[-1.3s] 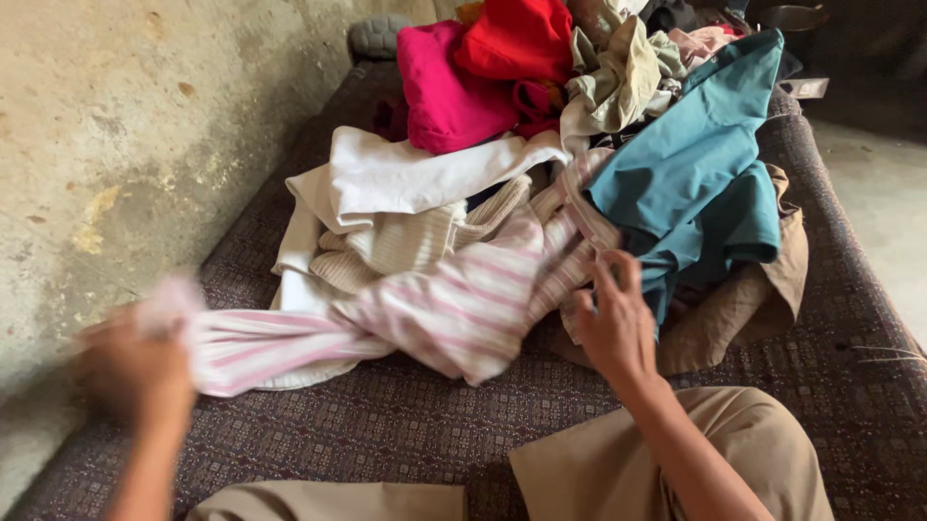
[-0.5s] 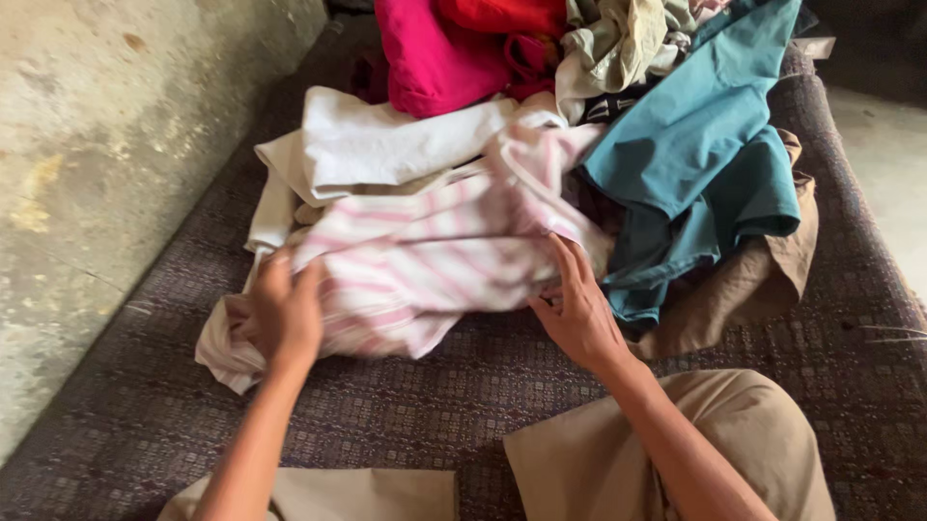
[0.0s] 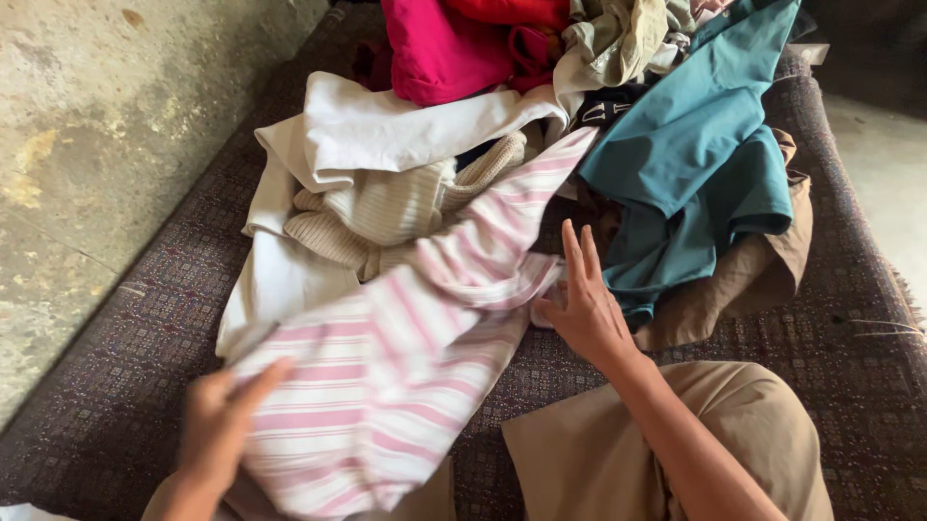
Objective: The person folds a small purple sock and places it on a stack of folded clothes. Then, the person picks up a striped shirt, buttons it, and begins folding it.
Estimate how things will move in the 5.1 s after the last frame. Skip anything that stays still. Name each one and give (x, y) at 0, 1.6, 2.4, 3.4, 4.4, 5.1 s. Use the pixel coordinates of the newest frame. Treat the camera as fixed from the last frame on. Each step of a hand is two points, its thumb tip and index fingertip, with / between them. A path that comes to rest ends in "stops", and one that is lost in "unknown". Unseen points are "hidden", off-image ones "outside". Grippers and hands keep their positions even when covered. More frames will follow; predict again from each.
pink and white striped shirt: (406, 347) (380, 453) (439, 392) (434, 407) (432, 417) (456, 372)
left hand: (286, 365)/(288, 375) (122, 384)/(120, 365) (398, 360)/(405, 354) (359, 381)/(348, 370) (290, 361)/(282, 344) (283, 347)/(286, 335)
right hand: (541, 303)/(570, 216) (588, 334)/(572, 323) (525, 306)/(530, 274) (502, 316)/(496, 301) (541, 309)/(545, 295) (621, 219)/(624, 219)

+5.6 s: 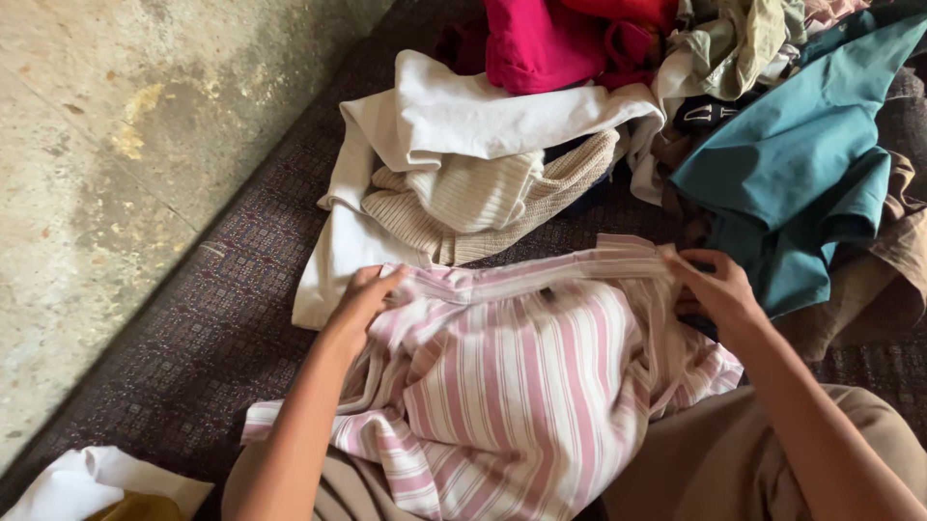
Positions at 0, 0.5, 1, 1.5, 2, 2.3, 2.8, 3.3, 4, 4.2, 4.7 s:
pink and white striped shirt: (514, 376) (505, 395) (496, 389) (501, 392) (507, 393) (504, 392) (500, 394) (494, 398) stops
left hand: (404, 277)/(381, 269) (377, 347)/(368, 341) (485, 388)/(474, 376) (463, 373)/(462, 374) (479, 382)/(462, 374) (458, 372)/(448, 375) (491, 387)/(483, 389) (487, 382)/(481, 383) (477, 386)/(483, 382) (478, 386)/(484, 383) (485, 385)/(484, 389)
right hand: (668, 266)/(684, 256) (665, 296)/(676, 292) (512, 385)/(507, 370) (537, 390)/(541, 375) (560, 389)/(557, 366) (553, 369)/(559, 362) (507, 376)/(510, 359) (495, 391)/(493, 374) (497, 393)/(500, 376) (498, 393)/(505, 379) (496, 395)/(495, 376)

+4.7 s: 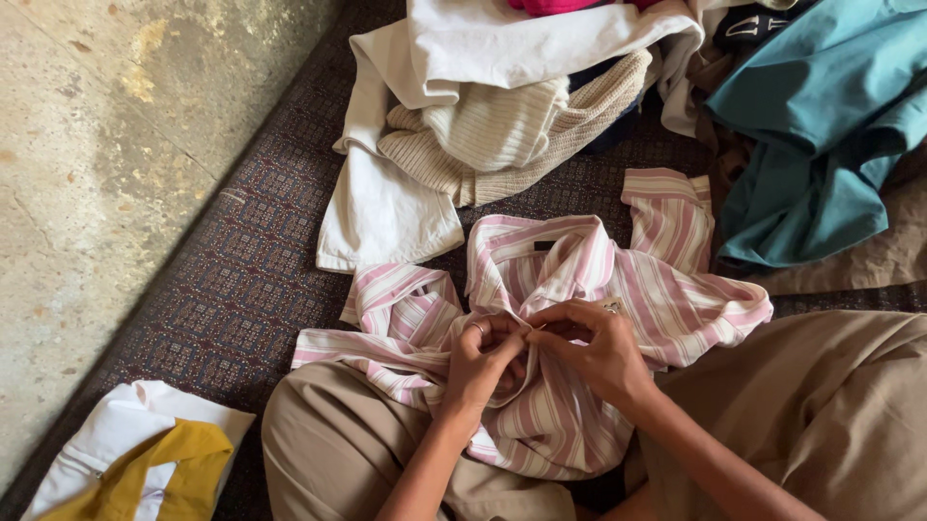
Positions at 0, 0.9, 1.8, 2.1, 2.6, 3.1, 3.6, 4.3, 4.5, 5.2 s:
pink and white striped shirt: (536, 344) (538, 345) (542, 344) (546, 341) (540, 350) (543, 353) (549, 361) (540, 357) stops
left hand: (524, 330)/(522, 335) (531, 337)/(527, 335) (495, 311)/(493, 303) (488, 304)/(489, 289) (509, 313)/(508, 302) (499, 312)/(499, 301) (522, 334)/(522, 313) (522, 323)/(521, 312) (508, 327)/(495, 292) (514, 329)/(502, 297)
right hand: (538, 339)/(536, 320) (549, 330)/(544, 330) (587, 304)/(589, 300) (599, 283)/(601, 280) (571, 311)/(560, 279) (567, 306)/(570, 291) (559, 316)/(565, 308) (547, 319)/(543, 307) (540, 329)/(535, 311) (533, 333)/(532, 316)

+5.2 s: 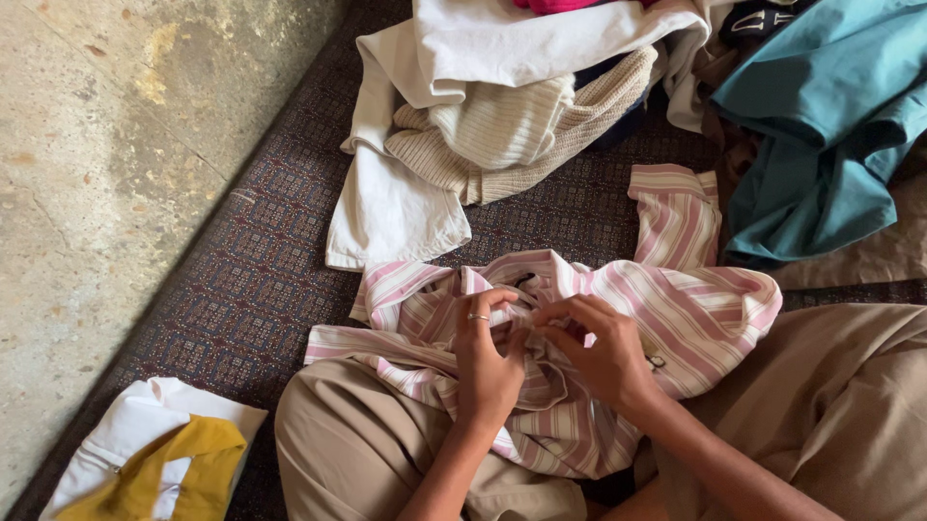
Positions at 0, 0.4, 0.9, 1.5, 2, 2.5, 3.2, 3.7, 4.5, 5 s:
pink and white striped shirt: (550, 355) (546, 355) (545, 356) (547, 357) (551, 357) (552, 356) (563, 359) (545, 351) (561, 337) (564, 342)
left hand: (523, 329)/(512, 297) (524, 329)/(507, 294) (524, 329)/(505, 295) (523, 332)/(499, 300) (531, 329)/(501, 301) (546, 331)/(516, 288) (552, 339)/(538, 331) (480, 280)/(471, 288) (480, 269)/(465, 237) (546, 355)/(523, 336)
right hand: (542, 333)/(540, 316) (545, 328)/(539, 312) (538, 335)/(537, 321) (541, 335)/(537, 321) (541, 336)/(538, 325) (551, 328)/(549, 326) (580, 307)/(564, 312) (586, 267)/(591, 260) (638, 246)/(651, 201) (615, 351)/(620, 333)

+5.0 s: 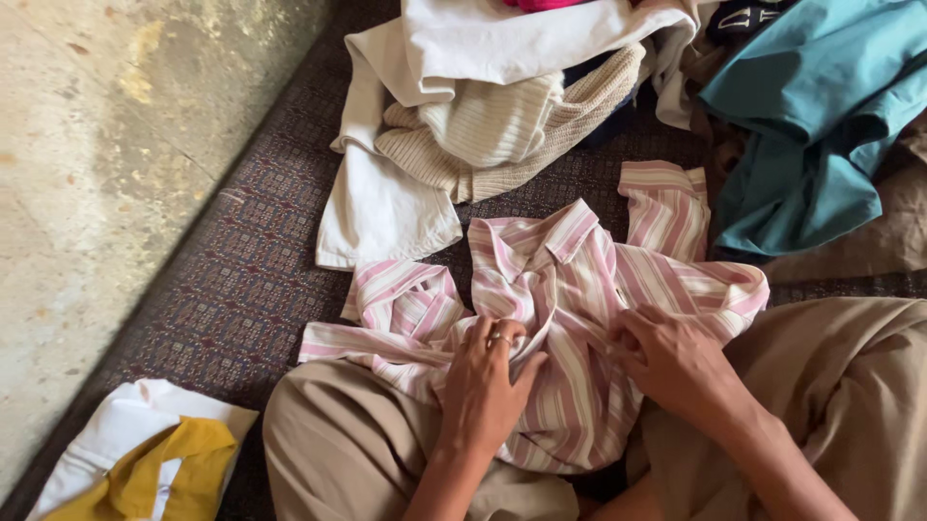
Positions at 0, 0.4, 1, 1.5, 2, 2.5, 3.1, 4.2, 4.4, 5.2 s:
pink and white striped shirt: (558, 340) (556, 338) (555, 336) (559, 337) (565, 328) (542, 326) stops
left hand: (541, 352)/(517, 334) (532, 340)/(524, 334) (522, 323)/(519, 319) (528, 367)/(528, 320) (528, 276)/(521, 255) (524, 318)/(516, 314) (510, 322)/(514, 328) (523, 326)/(521, 324) (525, 325)/(523, 324) (527, 331)/(531, 329)
right hand: (607, 347)/(613, 330) (589, 337)/(604, 324) (582, 362)/(588, 344) (585, 359)/(588, 345) (627, 261)/(639, 261) (549, 334)/(547, 318) (547, 341)/(557, 337) (546, 331)/(545, 310) stops

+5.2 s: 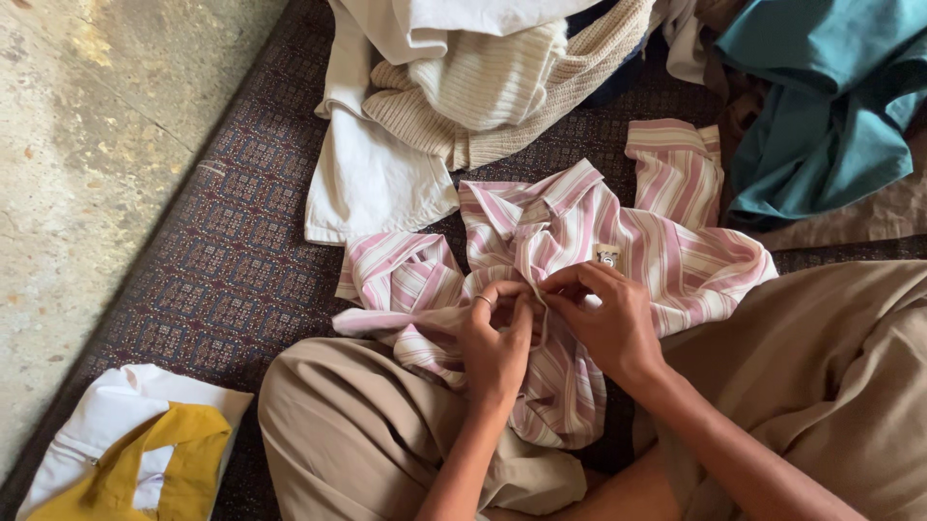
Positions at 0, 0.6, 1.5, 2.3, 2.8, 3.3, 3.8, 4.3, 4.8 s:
pink and white striped shirt: (539, 298) (540, 297) (542, 293) (545, 294) (546, 296) (543, 291) (561, 259) (552, 273) (564, 269)
left hand: (525, 297)/(529, 295) (531, 294)/(525, 299) (522, 290)/(525, 295) (553, 303)/(537, 297) (470, 283)/(451, 273) (450, 253)/(449, 250) (482, 245)/(446, 180) (484, 279)/(476, 270) (460, 271)/(468, 254)
right hand: (551, 298)/(550, 279) (547, 307)/(542, 284) (550, 292)/(548, 284) (562, 292)/(555, 291) (629, 247)/(645, 223) (645, 215)/(643, 207) (654, 199)/(699, 124) (599, 306)/(601, 288) (664, 208)/(650, 206)

